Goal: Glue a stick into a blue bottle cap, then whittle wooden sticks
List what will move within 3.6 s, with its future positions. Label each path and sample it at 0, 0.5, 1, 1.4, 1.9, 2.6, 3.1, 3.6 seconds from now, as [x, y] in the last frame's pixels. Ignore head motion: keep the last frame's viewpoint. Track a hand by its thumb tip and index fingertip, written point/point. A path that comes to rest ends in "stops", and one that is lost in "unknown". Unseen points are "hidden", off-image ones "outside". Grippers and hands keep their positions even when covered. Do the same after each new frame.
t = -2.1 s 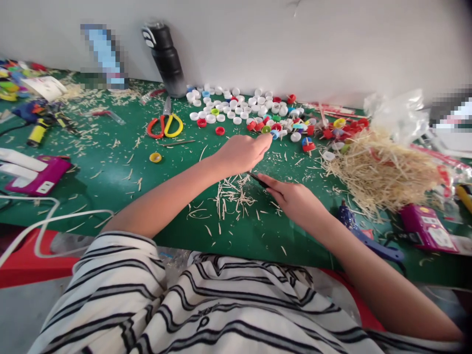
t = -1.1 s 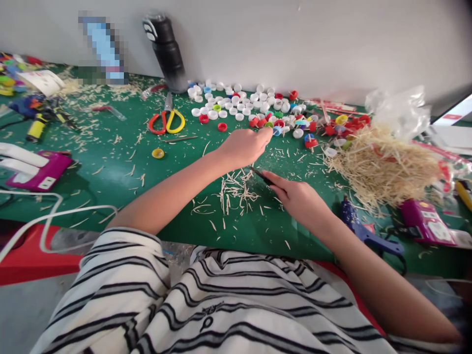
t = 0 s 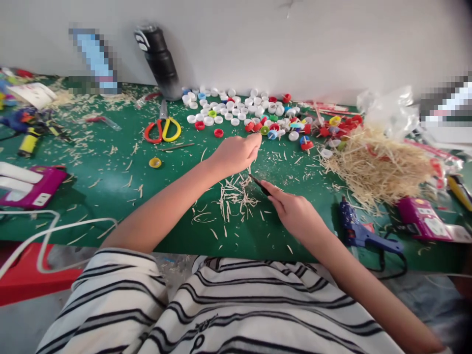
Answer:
red utility knife: [269, 195] [266, 192] [280, 206] [265, 190] [275, 190] [271, 185] stops
thin wooden stick: [250, 166] [248, 167] [248, 165] [245, 163] [246, 161] [244, 151] [248, 170] [250, 161]
left hand: [252, 149]/[254, 154] [252, 148]/[256, 151] [248, 147]/[254, 149] [244, 146]/[251, 146] [243, 146]/[246, 146] [244, 145]/[248, 137] [255, 153]/[261, 148] [266, 131]/[257, 152]
right hand: [273, 196]/[261, 181] [271, 197]/[261, 181] [283, 209]/[272, 193] [271, 193]/[259, 179] [274, 191]/[263, 177] [269, 185]/[261, 179] [270, 187]/[262, 177] [273, 188]/[267, 177]

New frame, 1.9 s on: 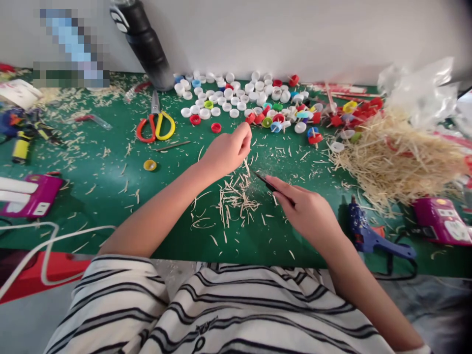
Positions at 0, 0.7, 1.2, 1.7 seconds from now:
thin wooden stick: [246, 162] [244, 151] [249, 173] [250, 165]
left hand: [243, 146]/[247, 145] [245, 144]/[249, 136] [257, 154]/[263, 148] [268, 131]/[258, 154]

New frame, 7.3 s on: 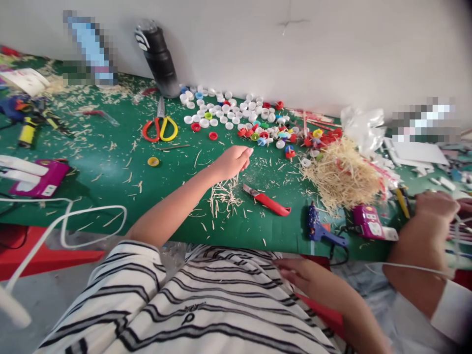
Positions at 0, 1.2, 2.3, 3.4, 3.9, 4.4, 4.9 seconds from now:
red utility knife: [267, 202] [258, 182] [254, 195] [253, 194] [253, 184] [254, 192] [251, 189]
thin wooden stick: [238, 174] [239, 172] [238, 168] [238, 167] [238, 167] [236, 163] [240, 169]
left hand: [253, 149]/[245, 167] [257, 152]/[241, 161] [251, 149]/[233, 154] [250, 148]/[232, 153] [252, 151]/[235, 157] [246, 148]/[229, 151] [254, 152]/[237, 157]

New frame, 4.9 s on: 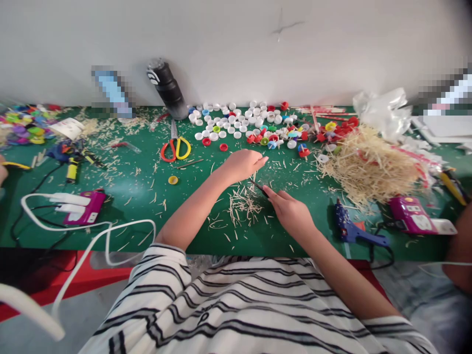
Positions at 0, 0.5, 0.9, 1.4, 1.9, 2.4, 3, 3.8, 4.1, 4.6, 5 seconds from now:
red utility knife: [268, 195] [271, 201] [272, 200] [269, 202] [274, 206] [274, 202] [270, 198] [276, 207] [272, 199] [270, 201] [273, 205]
right hand: [273, 200]/[265, 187] [276, 204]/[266, 191] [278, 207]/[267, 193] [279, 210]/[267, 195] [277, 208]/[270, 196] [276, 203]/[269, 192] [273, 201]/[263, 191] [280, 210]/[271, 198] [274, 203]/[265, 192] [273, 204]/[264, 192] [277, 209]/[268, 196]

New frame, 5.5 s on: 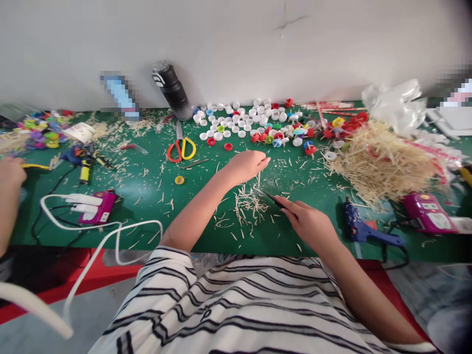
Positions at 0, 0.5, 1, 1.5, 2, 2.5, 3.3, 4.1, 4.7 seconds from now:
red utility knife: [281, 205] [277, 186] [278, 192] [281, 200] [279, 190] [279, 189] [277, 188] [279, 192] [279, 197]
right hand: [286, 209]/[277, 196] [278, 187]/[268, 176] [280, 196]/[270, 184] [286, 205]/[276, 194] [280, 190]/[269, 182] [281, 190]/[268, 180] [276, 190]/[265, 179] [277, 195]/[268, 183] [280, 199]/[270, 190]

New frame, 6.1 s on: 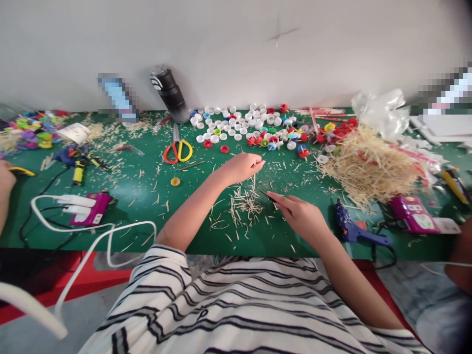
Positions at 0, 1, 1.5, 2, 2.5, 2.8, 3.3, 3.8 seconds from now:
red utility knife: [280, 204] [278, 206] [277, 196] [271, 196] [274, 199] [271, 195] [266, 195] [278, 208]
right hand: [280, 204]/[269, 192] [281, 210]/[271, 198] [275, 198]/[265, 186] [273, 197]/[264, 185] [276, 201]/[267, 189] [270, 195]/[261, 185] [264, 194]/[255, 184] [276, 208]/[267, 197]

